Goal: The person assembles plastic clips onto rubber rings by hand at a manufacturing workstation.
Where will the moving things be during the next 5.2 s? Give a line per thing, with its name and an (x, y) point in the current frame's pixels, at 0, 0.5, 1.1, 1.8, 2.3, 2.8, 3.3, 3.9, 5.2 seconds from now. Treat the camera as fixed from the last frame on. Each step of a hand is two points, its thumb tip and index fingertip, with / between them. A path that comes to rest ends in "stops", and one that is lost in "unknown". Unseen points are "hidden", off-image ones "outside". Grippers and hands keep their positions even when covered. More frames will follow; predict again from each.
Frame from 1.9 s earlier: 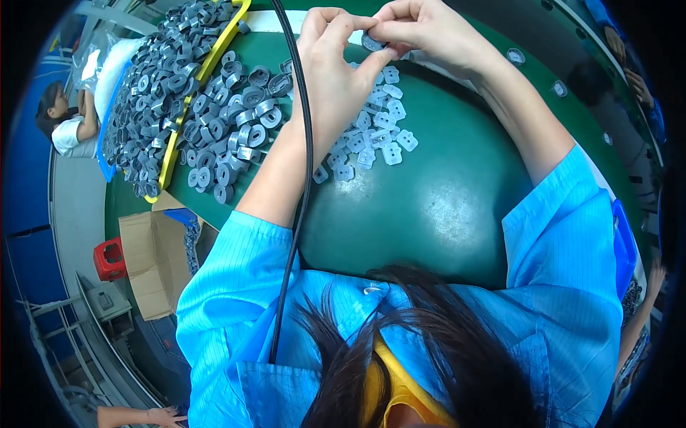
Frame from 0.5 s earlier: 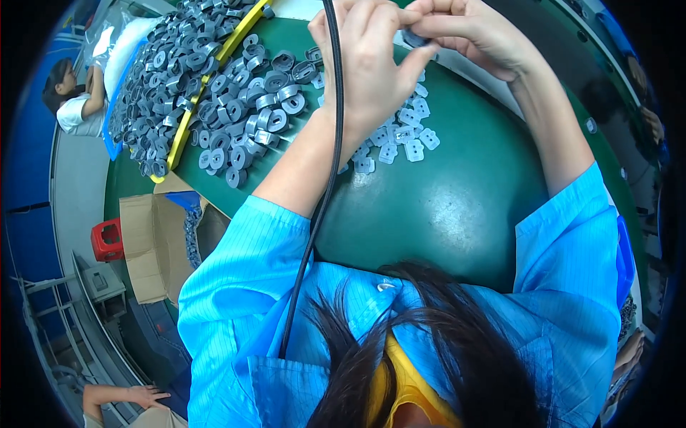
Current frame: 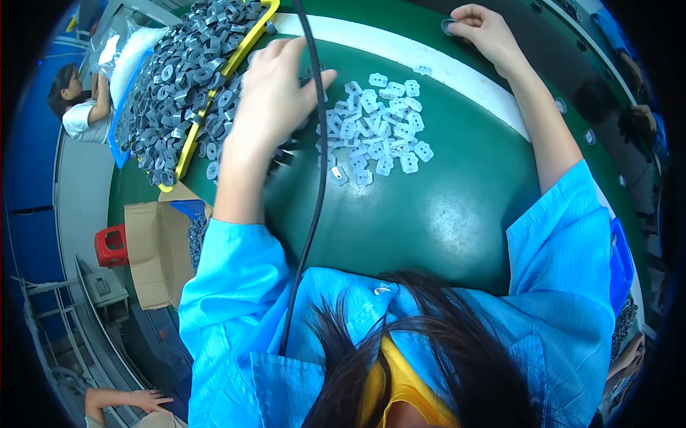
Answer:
gray rubber ring: (448, 27) (591, 134) stops
gray rubber ring: hidden (367, 45) (389, 55) (385, 48) (392, 55) (403, 45) (457, 52) (519, 68) (519, 68)
gray rubber ring: hidden hidden hidden hidden hidden hidden (344, 38) (356, 26) (407, 55)
translucent plastic clip: (422, 71) (422, 71) (389, 53) (388, 48) (395, 56) (407, 46) hidden hidden hidden
translucent plastic clip: hidden hidden (423, 104) (423, 104) (423, 104) (423, 104) (423, 104) (421, 101) (408, 53)
left hand: (330, 73)/(303, 39) (368, 57)/(354, 37) (382, 66)/(383, 40) (392, 58)/(394, 31) (396, 67)/(402, 38) (396, 65)/(407, 19) (355, 44)/(335, 26) (366, 39)/(351, 21) (403, 67)/(405, 39)
right hand: (444, 27)/(449, 20) (415, 60)/(406, 45) (390, 49)/(395, 51) (389, 44)/(392, 44) (393, 50)/(389, 47) (404, 47)/(393, 32) (434, 29)/(442, 18) (421, 105)/(426, 88) (413, 50)/(408, 46)

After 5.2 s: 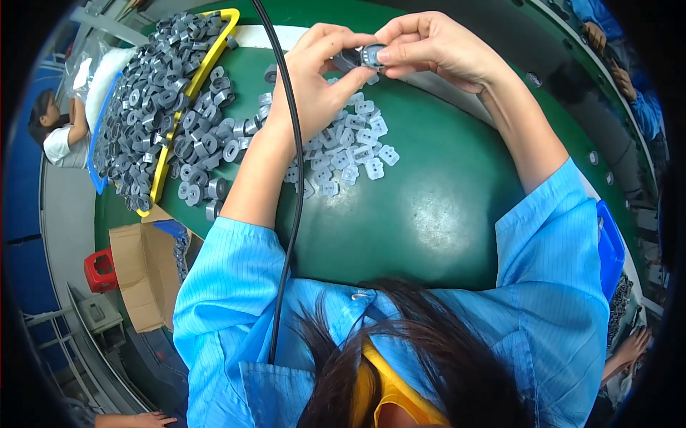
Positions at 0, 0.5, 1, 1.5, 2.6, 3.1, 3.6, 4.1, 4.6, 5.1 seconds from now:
gray rubber ring: (372, 57) (358, 47) (373, 45) hidden (506, 70) stops
gray rubber ring: (345, 61) (337, 58) (322, 52) (325, 57) (366, 66) (367, 61) (418, 27) (440, 28) stops
gray rubber ring: hidden hidden hidden hidden hidden hidden hidden (327, 32) (326, 40) (343, 45)
gray rubber ring: hidden hidden hidden hidden hidden hidden hidden (301, 41) (304, 59) (335, 60)
translucent plastic clip: (372, 56) (359, 47) hidden hidden hidden hidden hidden hidden hidden hidden
translucent plastic clip: hidden hidden (368, 77) (368, 77) (368, 61) (367, 56) hidden hidden hidden hidden
translucent plastic clip: hidden hidden hidden hidden hidden hidden (355, 83) (353, 80) (352, 65) (346, 38)
left hand: (368, 70)/(368, 40) (366, 62)/(357, 32) (346, 54)/(329, 31) (346, 63)/(329, 41) (379, 65)/(373, 39) (384, 72)/(380, 40) (310, 73)/(267, 45) (332, 43)/(308, 26) (337, 50)/(310, 30) (359, 50)/(337, 28)
right hand: (378, 51)/(373, 48) (371, 35)/(360, 42) (367, 48)/(369, 34) (386, 39)/(386, 34) (365, 48)/(361, 47) (377, 64)/(365, 50) (421, 28)/(423, 20) (356, 76)/(360, 64) (356, 63)/(360, 61) (354, 42)/(362, 44)

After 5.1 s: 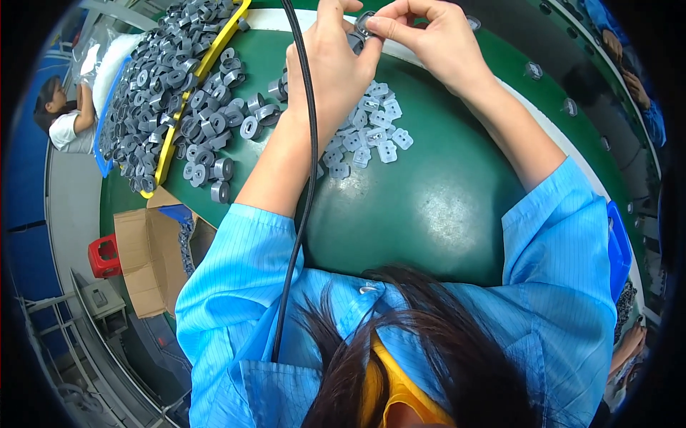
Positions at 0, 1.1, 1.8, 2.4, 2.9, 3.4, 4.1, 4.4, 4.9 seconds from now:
gray rubber ring: (366, 24) (395, 41) (402, 24) (518, 50) stops
gray rubber ring: (354, 43) (365, 47) (363, 34) (298, 21) (312, 38) (335, 61) (343, 57) (346, 55) (351, 52)
translucent plastic clip: (366, 22) (386, 41) hidden hidden hidden hidden hidden hidden hidden
translucent plastic clip: hidden hidden hidden hidden (354, 89) (375, 36) (376, 30) (379, 34) (383, 15)
left hand: (379, 34)/(357, 12) (390, 51)/(382, 22) (363, 38)/(361, 22) (282, 15)/(296, 9) (305, 8)/(308, 17) (357, 31)/(367, 40) (363, 29)/(362, 41) (369, 32)/(364, 39) (366, 23)/(372, 27)
right hand: (374, 27)/(381, 29) (386, 33)/(379, 33) (391, 26)/(395, 16) (404, 111)/(395, 96) (366, 87)/(362, 74) (392, 43)/(388, 34) (371, 43)/(376, 23) (375, 42)/(379, 21) (391, 29)/(383, 12)

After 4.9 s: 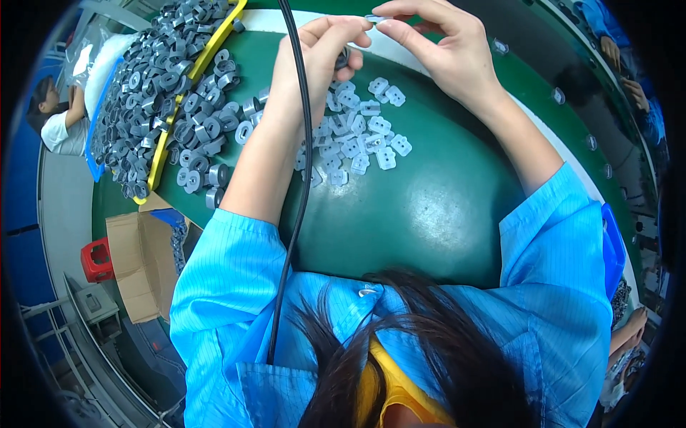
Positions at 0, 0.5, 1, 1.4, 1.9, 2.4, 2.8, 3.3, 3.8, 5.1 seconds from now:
gray rubber ring: (342, 58) (341, 59) (339, 40) (360, 38) (362, 37) (367, 39) (367, 33) (385, 45) (376, 37) (451, 19)
gray rubber ring: hidden hidden hidden hidden hidden hidden (346, 52) (361, 58) (354, 45) (331, 36)
translucent plastic clip: (374, 19) (364, 23) (377, 19) (365, 22) (363, 33) (369, 37) (368, 33) (384, 45) (373, 37) hidden
left hand: (356, 27)/(363, 31) (350, 26)/(357, 35) (365, 45)/(351, 21) (365, 47)/(367, 24) (382, 49)/(359, 18) (379, 56)/(370, 26) (382, 48)/(358, 26) (391, 58)/(384, 30) (380, 55)/(378, 22) (334, 49)/(325, 9)
right hand: (383, 35)/(375, 18) (362, 28)/(354, 21) (386, 19)/(379, 21) (373, 23)/(376, 25) (367, 36)/(370, 36) (370, 31)/(378, 33) (374, 31)/(378, 26) (382, 39)/(382, 41) (378, 40)/(377, 31) (405, 72)/(419, 58)

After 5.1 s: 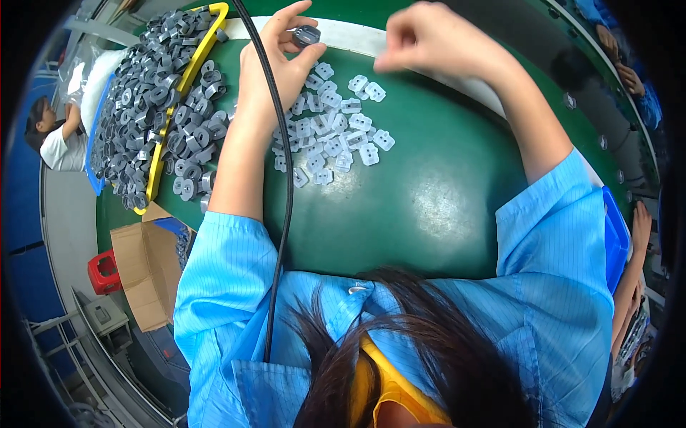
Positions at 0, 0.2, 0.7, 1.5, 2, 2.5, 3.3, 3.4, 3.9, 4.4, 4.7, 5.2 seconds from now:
gray rubber ring: (305, 36) (310, 40) (301, 17) (277, 20) (280, 19) (384, 4) outside stops
gray rubber ring: hidden hidden hidden hidden hidden hidden (283, 32) (284, 29) (279, 17) (275, 28) (297, 29) (302, 24)
translucent plastic clip: (375, 92) (364, 76) (360, 50) (326, 28) hidden hidden hidden hidden hidden hidden hidden hidden
translucent plastic clip: hidden hidden hidden hidden hidden hidden hidden hidden hidden (343, 40) (312, 26) (317, 15)
left hand: (318, 46)/(307, 8) (322, 51)/(311, 19) (346, 42)/(326, 19) (347, 43)/(331, 9) (364, 44)/(352, 8) (292, 80)/(279, 41) (316, 41)/(295, 9) (317, 38)/(293, 6) (283, 15)/(291, 15) (315, 28)/(286, 15) (329, 36)/(314, 17) (327, 35)/(314, 10)
right hand: (390, 65)/(404, 50) (375, 81)/(371, 66) (365, 51)/(369, 46) (336, 22)/(333, 23) (348, 23)/(338, 16) (401, 1)/outside (331, 52)/(347, 38) (324, 58)/(343, 43) (351, 29)/(358, 26) (344, 37)/(350, 31) (320, 24)/(321, 20) (322, 16)/(325, 12)

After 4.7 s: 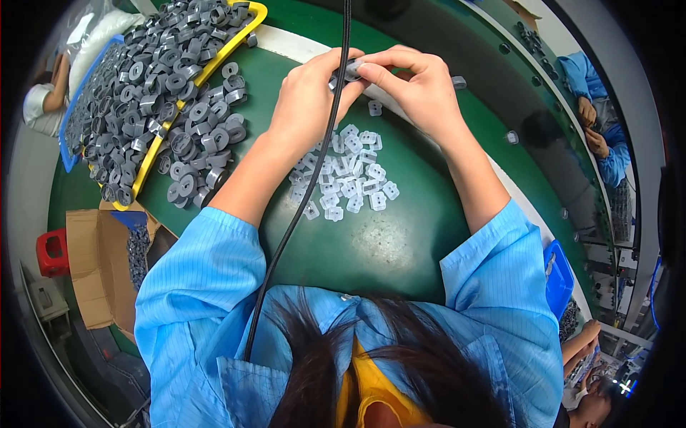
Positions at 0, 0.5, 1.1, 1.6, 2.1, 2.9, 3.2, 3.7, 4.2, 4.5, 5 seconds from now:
gray rubber ring: (349, 72) (357, 69) (357, 68) (365, 76) (377, 86) (373, 78) (374, 71) (418, 62) (443, 70) hidden hidden
gray rubber ring: hidden hidden hidden hidden (353, 89) (352, 83) (350, 76) (308, 67) (342, 70) (368, 68) (376, 70)
translucent plastic clip: (354, 68) (363, 61) (359, 66) (367, 76) (375, 85) (371, 77) (374, 68) hidden hidden hidden hidden
translucent plastic clip: (375, 108) (375, 108) (375, 108) (375, 108) (375, 108) (375, 108) (375, 108) (375, 108) (379, 107) (370, 68) (375, 72)
left hand: (362, 82)/(354, 58) (361, 80)/(358, 52) (362, 78)/(358, 51) (361, 85)/(369, 54) (366, 96)/(377, 70) (372, 91)/(372, 63) (378, 85)/(377, 55) (337, 72)/(325, 53) (353, 87)/(331, 55) (362, 89)/(364, 57) (366, 85)/(377, 59)
right hand: (363, 70)/(362, 65) (369, 64)/(371, 60) (360, 66)/(372, 66) (369, 69)/(364, 65) (376, 88)/(378, 83) (377, 81)/(374, 67) (381, 76)/(371, 55) (417, 63)/(421, 53) (383, 108)/(385, 102) (375, 73)/(380, 70) (384, 63)/(380, 64)

